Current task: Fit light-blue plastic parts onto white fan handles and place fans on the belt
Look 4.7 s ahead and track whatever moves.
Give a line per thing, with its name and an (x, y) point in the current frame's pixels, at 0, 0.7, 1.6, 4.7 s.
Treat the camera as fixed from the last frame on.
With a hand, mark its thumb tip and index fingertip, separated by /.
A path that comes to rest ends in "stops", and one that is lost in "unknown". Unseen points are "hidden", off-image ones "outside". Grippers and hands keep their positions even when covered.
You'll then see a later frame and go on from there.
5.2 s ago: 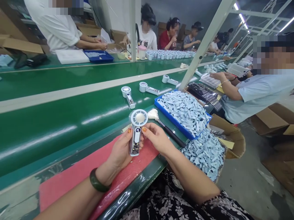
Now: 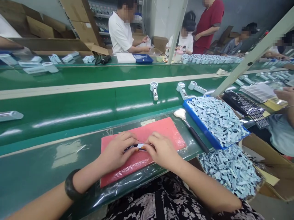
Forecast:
white handheld fan: (131, 147) (136, 154) (128, 145) (146, 93)
light-blue plastic cover: (140, 146) (142, 153) (136, 144) hidden
left hand: (137, 146)/(140, 146) (138, 159)/(142, 151) (137, 146)/(138, 142) (118, 131)/(121, 124)
right hand: (145, 146)/(147, 148) (142, 158)/(138, 147) (144, 143)/(140, 144) (158, 149)/(162, 141)

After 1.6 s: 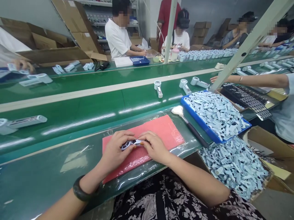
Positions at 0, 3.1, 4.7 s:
white handheld fan: (128, 145) (143, 93) (143, 93)
white handheld fan: hidden (112, 127) (142, 143)
light-blue plastic cover: hidden (156, 141) (149, 140)
left hand: (135, 144)/(136, 140) (116, 131)/(119, 125) (144, 145)/(146, 142)
right hand: (142, 142)/(138, 142) (157, 147)/(161, 139) (149, 143)/(144, 137)

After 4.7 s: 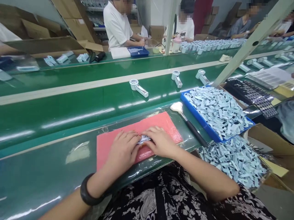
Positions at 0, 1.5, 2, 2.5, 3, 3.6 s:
white handheld fan: (139, 140) (128, 94) stops
white handheld fan: hidden outside outside (118, 133) (123, 137) (126, 142)
light-blue plastic cover: hidden hidden hidden hidden (134, 134) (137, 139)
left hand: (139, 144)/(141, 141) (17, 126)/(29, 114) outside (133, 137)/(135, 126) (132, 140)/(131, 132) (132, 145)/(133, 143)

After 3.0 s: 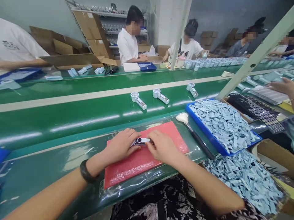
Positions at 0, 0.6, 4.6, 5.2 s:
white handheld fan: (136, 142) (139, 148) (146, 100) (146, 100)
left hand: (141, 146)/(141, 139) (141, 151)/(142, 149) (89, 149)/(99, 140) outside
right hand: (150, 143)/(148, 142) (145, 151)/(143, 141) (136, 146)/(135, 144) unknown

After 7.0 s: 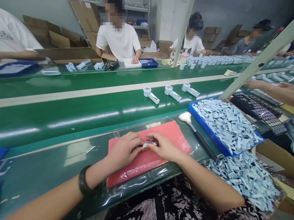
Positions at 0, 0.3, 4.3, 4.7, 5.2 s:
white handheld fan: (143, 145) (144, 149) hidden (149, 97) (149, 97)
white handheld fan: hidden hidden (68, 121) (150, 148) (139, 145)
light-blue plastic cover: hidden hidden hidden (155, 122) (147, 141)
left hand: (142, 147)/(144, 147) (143, 152)/(145, 149) (68, 131)/(67, 123) (149, 154)/(144, 147) (147, 149)/(146, 140)

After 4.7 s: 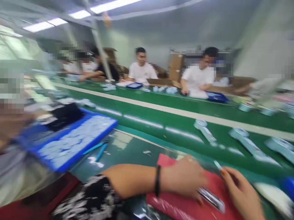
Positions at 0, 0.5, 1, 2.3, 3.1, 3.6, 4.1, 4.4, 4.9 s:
white handheld fan: (204, 194) (193, 180) (194, 180) (196, 188) (195, 193) (195, 191) (198, 135) (210, 173) (204, 188)
light-blue plastic cover: (218, 166) (203, 182) (202, 185) (200, 191) (200, 196) (198, 194) hidden hidden hidden
left hand: (201, 201)/(195, 185) (201, 193)/(201, 179) (200, 184)/(203, 185) (200, 192)/(200, 188) (197, 198)/(202, 194) (198, 199)/(202, 190) (197, 131)/(196, 132) (205, 168)/(208, 167) (203, 190)/(208, 186)
right hand: (226, 175)/(223, 175) (209, 191)/(206, 188) (208, 188)/(208, 192) (202, 193)/(201, 182) (201, 201)/(198, 187) (203, 202)/(200, 186) outside/(246, 211) (232, 200)/(232, 182) (210, 201)/(206, 183)

